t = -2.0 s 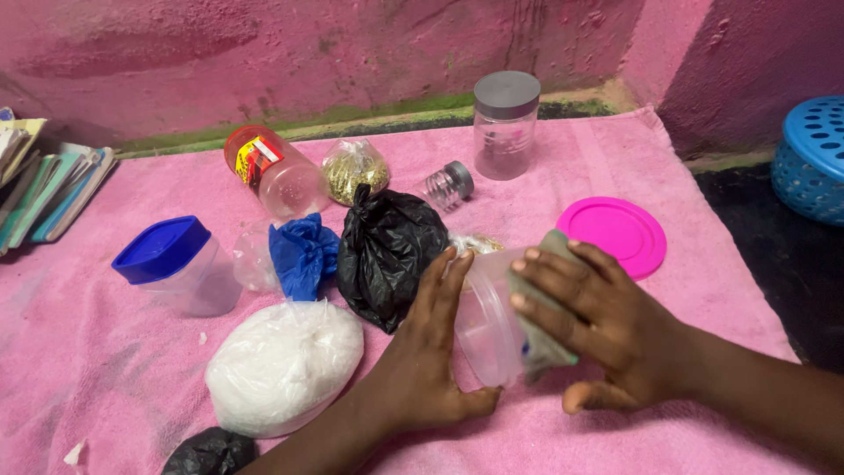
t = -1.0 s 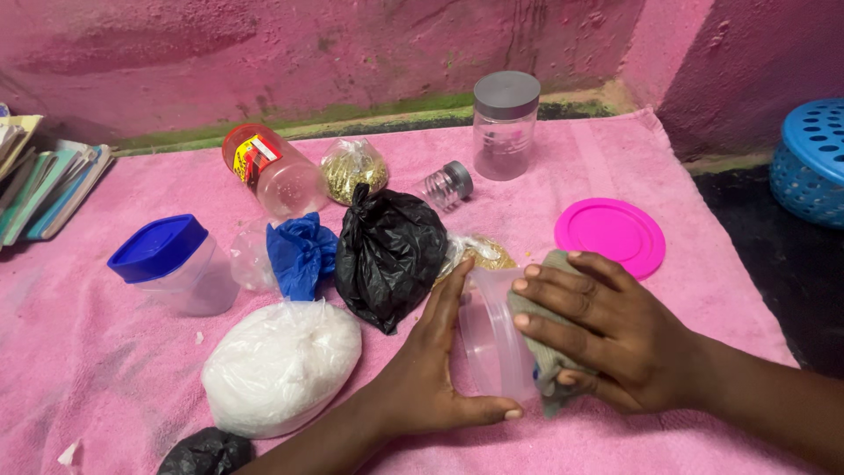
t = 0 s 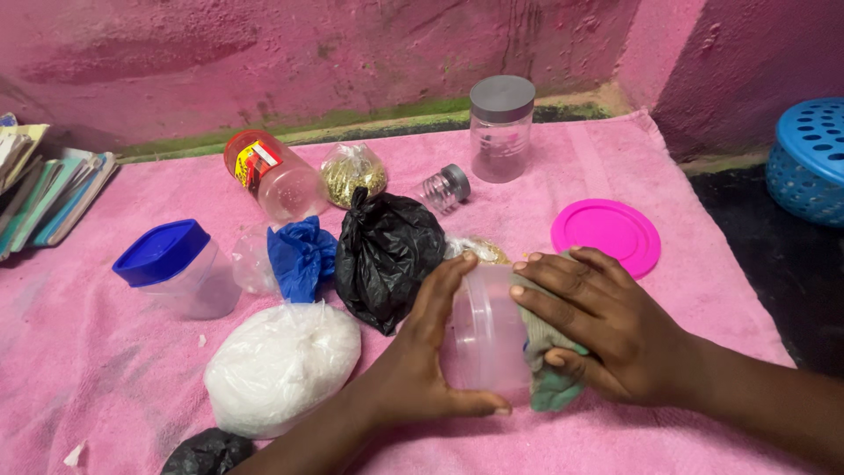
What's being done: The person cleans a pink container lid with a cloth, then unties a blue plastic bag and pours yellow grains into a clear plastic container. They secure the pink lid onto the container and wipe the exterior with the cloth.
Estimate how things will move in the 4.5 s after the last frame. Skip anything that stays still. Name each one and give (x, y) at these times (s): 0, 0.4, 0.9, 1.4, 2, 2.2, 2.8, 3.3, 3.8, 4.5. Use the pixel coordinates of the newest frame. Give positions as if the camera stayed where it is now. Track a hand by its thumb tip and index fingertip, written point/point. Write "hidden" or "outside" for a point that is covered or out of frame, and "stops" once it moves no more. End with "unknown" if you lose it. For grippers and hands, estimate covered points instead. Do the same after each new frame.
large clear plastic container: (517, 335) (549, 345) (513, 322) (511, 312) (536, 327) (522, 322) (516, 320) (532, 334) (528, 306) (526, 322)
green cloth: (551, 340) (578, 332) (545, 328) (546, 313) (566, 277) (549, 308) (525, 323) (551, 295) (538, 309) (537, 322)
left hand: (503, 414)/(470, 261) (505, 440)/(519, 316) (507, 396)/(457, 258) (502, 389)/(449, 253) (498, 410)/(492, 286) (496, 404)/(475, 270) (493, 393)/(466, 259) (497, 423)/(472, 268) (474, 328)/(441, 251) (496, 396)/(498, 290)
right hand: (547, 356)/(521, 286) (569, 298)/(538, 278) (541, 355)/(524, 273) (540, 337)/(536, 249) (566, 275)/(555, 238) (551, 321)/(547, 261) (524, 373)/(504, 296) (563, 388)/(531, 264) (547, 335)/(524, 267) (541, 395)/(522, 278)

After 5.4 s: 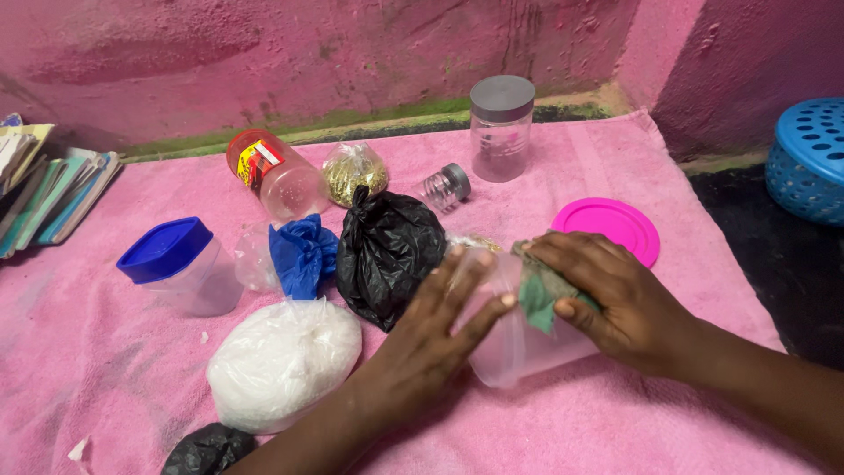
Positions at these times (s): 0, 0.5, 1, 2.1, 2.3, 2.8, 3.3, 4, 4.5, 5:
large clear plastic container: (530, 318) (514, 313) (538, 327) (525, 306) (531, 307) (524, 312) (509, 305) (534, 333) (519, 302) (522, 293)
green cloth: (545, 286) (528, 337) (544, 290) (535, 287) (544, 249) (549, 287) (531, 317) (542, 280) (527, 303) (557, 260)
left hand: (467, 363)/(504, 293) (492, 388)/(450, 247) (496, 404)/(489, 278) (492, 390)/(473, 255) (498, 392)/(462, 255) (498, 385)/(444, 240) (497, 383)/(449, 242) (493, 395)/(462, 255) (495, 376)/(477, 256) (480, 370)/(466, 255)
right hand: (555, 310)/(531, 250) (544, 377)/(504, 315) (564, 293)/(529, 253) (559, 314)/(532, 242) (571, 252)/(543, 237) (567, 287)/(538, 260) (545, 359)/(513, 322) (571, 282)/(542, 261) (547, 368)/(513, 317) (561, 283)/(537, 234)

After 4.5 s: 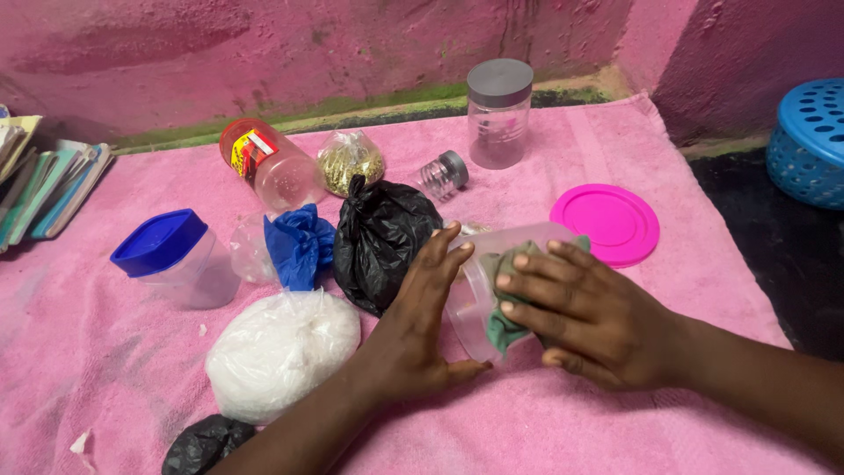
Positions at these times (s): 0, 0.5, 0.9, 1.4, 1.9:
large clear plastic container: (514, 292) (518, 283) (506, 308) (532, 318) (511, 290)
green cloth: (522, 293) (552, 249) (520, 313) (540, 243) (524, 287)
left hand: (491, 367)/(470, 247) (476, 360)/(460, 246) (481, 379)/(448, 239) (495, 401)/(473, 256) (496, 371)/(450, 234)
right hand: (542, 358)/(508, 307) (556, 272)/(533, 222) (536, 364)/(496, 331) (563, 250)/(533, 253) (539, 373)/(500, 307)

